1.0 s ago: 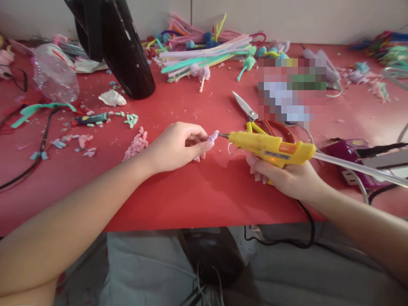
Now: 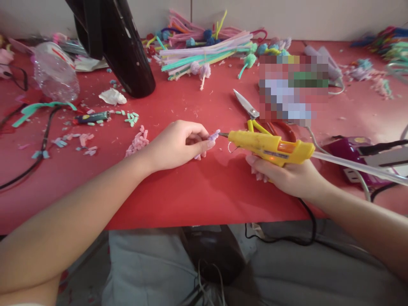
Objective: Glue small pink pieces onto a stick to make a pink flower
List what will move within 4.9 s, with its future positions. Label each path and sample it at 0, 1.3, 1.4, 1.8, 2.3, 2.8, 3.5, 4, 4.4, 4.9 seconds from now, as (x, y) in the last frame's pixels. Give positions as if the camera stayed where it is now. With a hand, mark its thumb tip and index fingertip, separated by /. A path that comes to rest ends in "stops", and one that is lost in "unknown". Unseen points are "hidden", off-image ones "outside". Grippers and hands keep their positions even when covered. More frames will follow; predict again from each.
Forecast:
yellow hot glue gun: (272, 149) (232, 107) (222, 101) stops
lilac pipe-cleaner flower stick: (214, 136) (177, 117) (172, 112) (162, 107) (157, 94) (157, 91) (160, 100) (163, 101) (166, 104) (171, 109)
left hand: (219, 144)/(208, 149) (181, 124)/(177, 122) (176, 120)/(174, 119) (163, 112)/(162, 115) (157, 100)/(154, 109) (157, 96)/(153, 107) (166, 103)/(161, 121) (167, 108)/(161, 126) (170, 111)/(167, 126) (174, 116)/(173, 129)
right hand: (246, 156)/(254, 170) (214, 122)/(219, 116) (206, 117)/(217, 114) (214, 130)/(240, 121) (176, 135)/(174, 132) (171, 130)/(170, 133) (174, 125)/(175, 127) (168, 124)/(175, 130) (165, 125)/(170, 127) (162, 117)/(176, 133)

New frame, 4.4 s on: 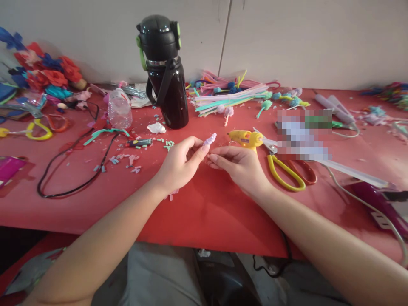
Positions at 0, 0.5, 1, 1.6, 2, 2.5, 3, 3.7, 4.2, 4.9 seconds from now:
lilac pipe-cleaner flower stick: (210, 140) (212, 144) (213, 146) (215, 148) (208, 146) (210, 149) stops
left hand: (213, 146)/(206, 155) (216, 149)/(211, 158) (218, 148)/(210, 161) (220, 151)/(210, 163) (209, 150)/(204, 156) (208, 153)/(204, 159) (205, 152)/(204, 158) (201, 149)/(201, 154) stops
right hand: (209, 156)/(209, 156) (211, 152)/(213, 161) (212, 153)/(212, 160) (211, 154)/(212, 163) (222, 145)/(223, 152) (221, 148)/(221, 154) (219, 149)/(221, 155) (218, 146)/(221, 157) (213, 153)/(216, 157) (213, 154)/(214, 154)

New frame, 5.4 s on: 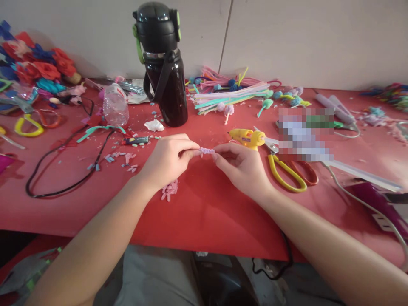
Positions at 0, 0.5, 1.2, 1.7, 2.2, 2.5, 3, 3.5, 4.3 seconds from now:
yellow hot glue gun: (249, 138) (249, 138) (250, 141) (239, 144) (236, 148) (237, 147) (238, 147) (248, 138) (245, 146)
lilac pipe-cleaner flower stick: (207, 150) (205, 148) (198, 145) (194, 146) (193, 145) (193, 145) (193, 144) (192, 139) (189, 138)
left hand: (198, 149)/(202, 154) (198, 147)/(202, 149) (191, 145)/(192, 147) (189, 146)/(189, 147) (188, 145)/(190, 147) (187, 146)/(190, 147) (187, 145)/(189, 146) (185, 141)/(186, 142) (181, 140)/(184, 141)
right hand: (212, 156)/(212, 155) (213, 155)/(213, 153) (237, 162)/(262, 166) (228, 157)/(231, 164) (226, 160)/(235, 170) (227, 159)/(236, 169) (227, 158)/(236, 168) (236, 150)/(250, 157) (182, 194)/(175, 196)

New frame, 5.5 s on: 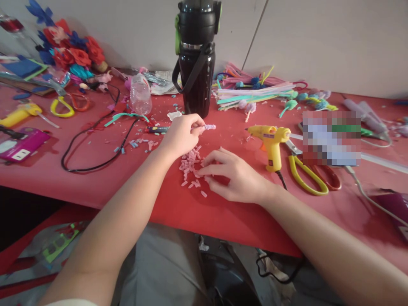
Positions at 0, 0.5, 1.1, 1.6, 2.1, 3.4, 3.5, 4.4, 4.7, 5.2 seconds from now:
lilac pipe-cleaner flower stick: (209, 127) (210, 127) (209, 127) (210, 127) (210, 126) (231, 124) (233, 125) (237, 134) (238, 136) (229, 129)
left hand: (202, 129)/(204, 130) (202, 129)/(205, 130) (203, 129)/(205, 131) (203, 129)/(205, 130) (202, 129)/(204, 130) (228, 127)/(223, 133) (231, 128)/(225, 134) (238, 134)/(229, 144) (235, 136)/(229, 145) (226, 131)/(223, 133)
right hand: (209, 178)/(197, 177) (211, 177)/(202, 175) (212, 180)/(199, 183) (202, 178)/(192, 180) (198, 182)/(189, 182) (234, 141)/(232, 143) (233, 140)/(232, 143) (236, 140)/(231, 144) (235, 140)/(230, 144) (245, 135)/(243, 141)

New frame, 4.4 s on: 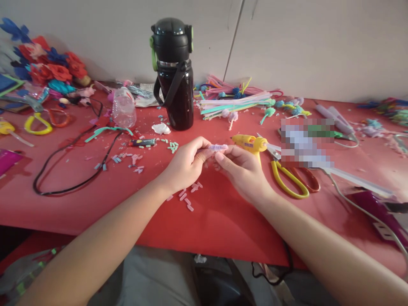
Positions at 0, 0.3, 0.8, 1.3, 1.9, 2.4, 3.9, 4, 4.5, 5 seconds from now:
lilac pipe-cleaner flower stick: (218, 148) (220, 149) (211, 142) (213, 147) (213, 149) (213, 149) (209, 148) (210, 147) (215, 148) (219, 149)
left hand: (218, 148)/(212, 157) (217, 149)/(212, 158) (207, 145)/(206, 146) (207, 148)/(208, 150) (208, 150)/(208, 151) (207, 150)/(208, 151) (206, 149)/(204, 151) (207, 148)/(205, 150) (213, 149)/(208, 148) (217, 156)/(214, 159)
right hand: (217, 154)/(214, 157) (216, 154)/(212, 157) (225, 147)/(225, 153) (223, 147)/(223, 153) (222, 147)/(224, 153) (222, 148)/(225, 154) (223, 157)/(214, 151) (223, 156)/(217, 148) (214, 157)/(214, 157) (214, 156)/(217, 159)

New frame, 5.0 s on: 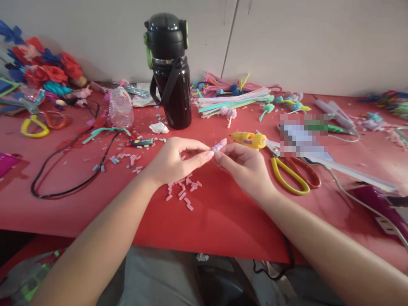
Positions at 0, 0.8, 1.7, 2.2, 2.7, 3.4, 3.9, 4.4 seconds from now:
lilac pipe-cleaner flower stick: (217, 147) (213, 147) (212, 149) (213, 149) (213, 151) (213, 152) (211, 149) (212, 154)
small pink pipe-cleaner piece: (224, 141) (217, 144) (216, 147) (217, 148) hidden hidden hidden hidden
left hand: (215, 154)/(213, 157) (219, 152)/(214, 151) (215, 152)/(210, 152) (215, 153)/(208, 151) (218, 156)/(209, 153) (217, 156)/(209, 154) (216, 150)/(208, 149) (216, 154)/(208, 153)
right hand: (212, 154)/(215, 157) (217, 152)/(214, 153) (221, 155)/(219, 156) (221, 153)/(221, 157) (220, 152)/(220, 157) (222, 156)/(221, 159) (223, 153)/(223, 157) (221, 158)/(219, 162)

